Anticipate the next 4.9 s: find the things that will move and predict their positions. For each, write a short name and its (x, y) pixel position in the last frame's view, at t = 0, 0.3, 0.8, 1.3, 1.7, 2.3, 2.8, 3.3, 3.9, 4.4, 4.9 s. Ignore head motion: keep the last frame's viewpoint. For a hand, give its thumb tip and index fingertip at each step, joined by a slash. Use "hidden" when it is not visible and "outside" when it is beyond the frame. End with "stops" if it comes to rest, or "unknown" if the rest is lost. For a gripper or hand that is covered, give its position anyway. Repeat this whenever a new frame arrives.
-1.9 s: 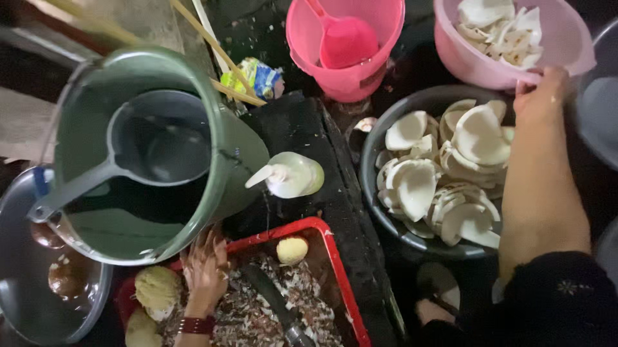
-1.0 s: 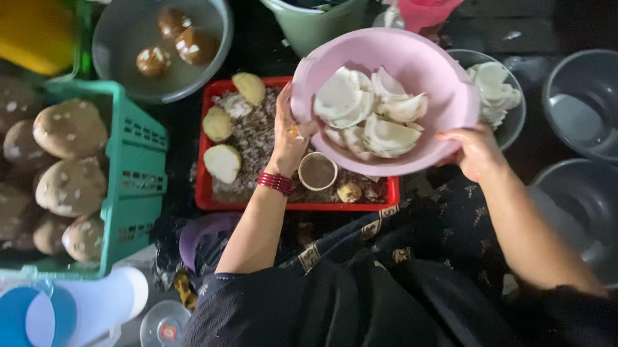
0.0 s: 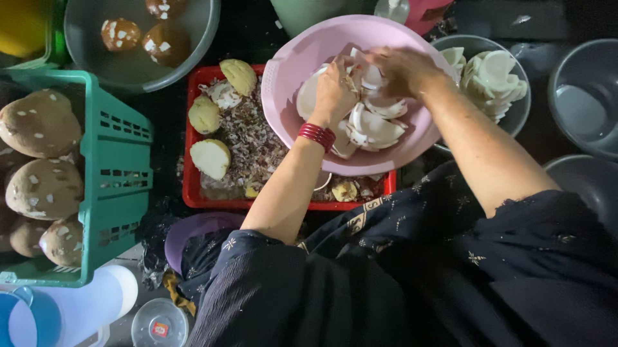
white coconut flesh pieces: (367, 72) (364, 74) (457, 93) (607, 207) (607, 223) stops
curved white coconut flesh piece: hidden hidden hidden (365, 127) (366, 123) (558, 89) (580, 171) (594, 226) stops
curved white coconut flesh piece: hidden hidden hidden hidden hidden hidden (372, 39) (497, 73) hidden hidden (573, 236)
left hand: (358, 69)/(352, 60) (381, 104)/(381, 101) (409, 98)/(422, 85) (305, 82)/(299, 67) (349, 104)/(344, 93) (370, 87)/(361, 52) (363, 34)/(370, 30) (369, 98)/(354, 68) (295, 140)/(298, 146) (302, 143)/(310, 138) (302, 152)/(307, 156)
right hand: (366, 92)/(359, 51) (372, 75)/(368, 75) (409, 116)/(416, 84) (590, 196)/(612, 190) (421, 113)/(417, 77) (527, 109)/(586, 66) (596, 139)/outside (483, 104)/(494, 89) (399, 149)/(385, 119) (381, 149)/(358, 91) (441, 118)/(476, 73)

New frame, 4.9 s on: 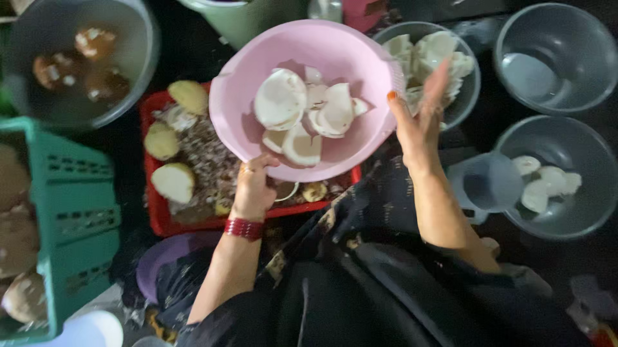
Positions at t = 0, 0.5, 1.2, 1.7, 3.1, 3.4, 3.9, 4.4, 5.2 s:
pink plastic basin: (306, 99) (412, 58) (529, 94) (520, 80) hidden hidden (492, 100) stops
orange-brown shelled coconut: (96, 43) (96, 43) (96, 43) (96, 43) (96, 43) (96, 43) (84, 39) (220, 122) (105, 69)
left hand: (267, 160)/(273, 164) (362, 99)/(361, 76) (307, 135)/(298, 112) (260, 135)/(250, 116) (126, 67)/(96, 15) (130, 65)/(109, 30) (50, 58)/(84, 38) (241, 139)/(218, 106) (97, 74)/(39, 37)
right hand: (386, 104)/(412, 57) (432, 123)/(419, 120) (514, 108)/(502, 95) (512, 69)/(498, 72) (339, 185)/(324, 159) (339, 175)/(330, 154) (324, 172)/(312, 145) (317, 148)/(309, 129) (335, 161)/(325, 138)

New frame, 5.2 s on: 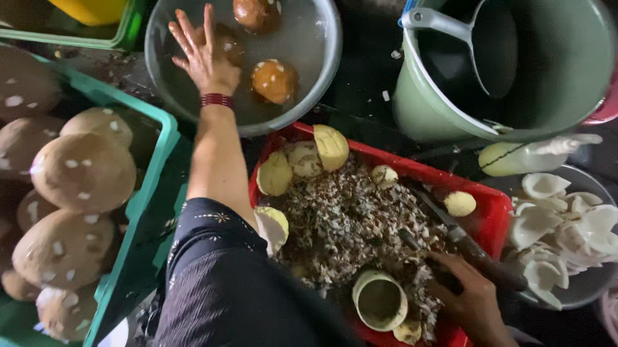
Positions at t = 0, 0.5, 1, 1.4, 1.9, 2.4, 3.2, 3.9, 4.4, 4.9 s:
brown shelled coconut: (225, 46) (219, 37) (360, 220) (382, 283) (373, 275) (386, 283) (392, 295) (378, 291) (391, 286) (386, 279)
small dark hand peeler: (435, 268) (435, 268) (452, 244) (423, 254) (378, 272) (408, 259) (399, 247) (381, 273) (390, 233) (400, 249)
left hand: (233, 52)/outside (223, 38)/(191, 24) (362, 255)/(329, 185) (405, 318)/(365, 250) (397, 302)/(385, 255) (400, 310)/(381, 259) (396, 318)/(398, 275) (401, 307)/(390, 260) (391, 310)/(391, 262) (398, 311)/(381, 255)
right hand: (431, 284)/(434, 254) (432, 271)/(439, 244) (449, 252)/(437, 233) (424, 261)/(409, 244) (392, 289)/(387, 271) (398, 266)/(386, 253) (401, 247)/(387, 242) (399, 293)/(400, 271) (397, 239)/(384, 234) (402, 259)/(389, 249)

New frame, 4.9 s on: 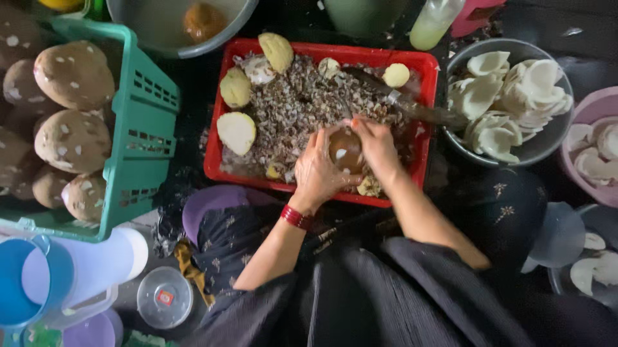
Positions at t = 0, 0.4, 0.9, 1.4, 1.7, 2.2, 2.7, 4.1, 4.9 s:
small dark hand peeler: (351, 123) (354, 121) (356, 120) (329, 156) (354, 120) (322, 152) (348, 130) (346, 121) (313, 152)
left hand: (360, 175)/(334, 130) (356, 179)/(341, 129) (361, 175)/(340, 124) (362, 166)/(345, 125) (357, 174)/(340, 129) (359, 162)/(346, 124) (360, 173)/(348, 130) (358, 169)/(342, 124) (356, 161)/(337, 123)
right hand: (353, 129)/(343, 128) (353, 124)/(346, 126) (359, 129)/(353, 129) (352, 151)/(350, 142) (360, 131)/(357, 129) (348, 143)/(349, 140) (355, 135)/(356, 139) (351, 135)/(345, 131) (341, 142)/(339, 131)

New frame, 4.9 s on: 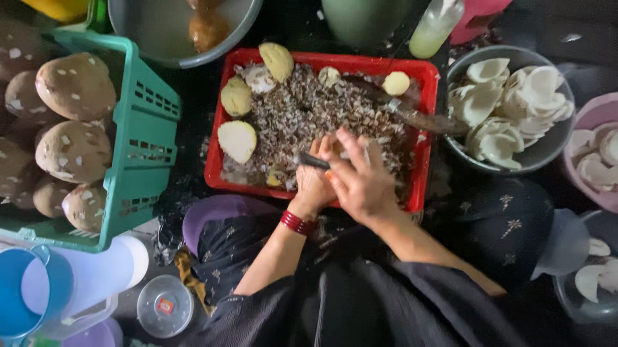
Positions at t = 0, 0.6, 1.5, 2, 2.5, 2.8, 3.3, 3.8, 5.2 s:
small dark hand peeler: (314, 161) (350, 116) (346, 127) (353, 123) (354, 123) (352, 125) (344, 123) (346, 128) (343, 139)
left hand: (357, 170)/(338, 131) (353, 176)/(346, 131) (359, 176)/(339, 131) (361, 180)/(338, 133) (358, 183)/(335, 133) (359, 181)/(341, 138) (358, 180)/(340, 132) (358, 183)/(344, 137) (354, 173)/(342, 132)
right hand: (341, 151)/(339, 139) (357, 133)/(349, 139) (346, 141)/(338, 137) (349, 130)/(343, 126) (362, 136)/(357, 136) (352, 133)/(348, 128) (346, 137)/(339, 133) (348, 136)/(343, 138) (353, 143)/(352, 139)

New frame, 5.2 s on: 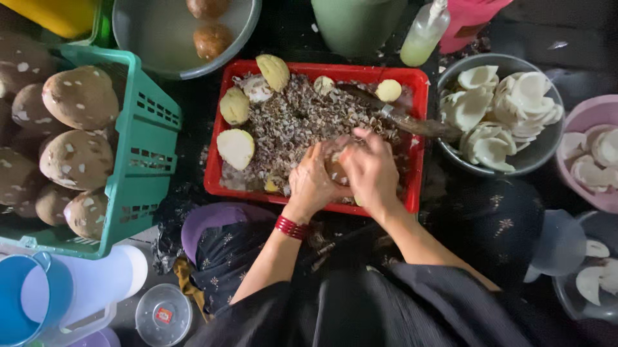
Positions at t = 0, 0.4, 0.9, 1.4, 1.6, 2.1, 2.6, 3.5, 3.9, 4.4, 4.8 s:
small dark hand peeler: (338, 145) (339, 142) (334, 141) (323, 155) (358, 128) (359, 133) (349, 125) (343, 138) (349, 135) (353, 131) (344, 136)
left hand: (350, 177)/(337, 138) (355, 183)/(340, 139) (355, 189)/(334, 144) (356, 173)/(340, 137) (356, 186)/(339, 141) (363, 177)/(339, 136) (354, 186)/(335, 146) (350, 166)/(335, 136) (350, 186)/(316, 140) (354, 189)/(327, 147) (351, 185)/(328, 145)
right hand: (348, 148)/(348, 144) (343, 145)/(343, 144) (344, 147)/(344, 139) (343, 155)/(342, 143) (345, 140)/(346, 141) (369, 130)/(358, 129) (356, 139)/(354, 148) (344, 152)/(343, 137) (362, 141)/(354, 140) (351, 141)/(344, 140) (340, 146)/(336, 146)

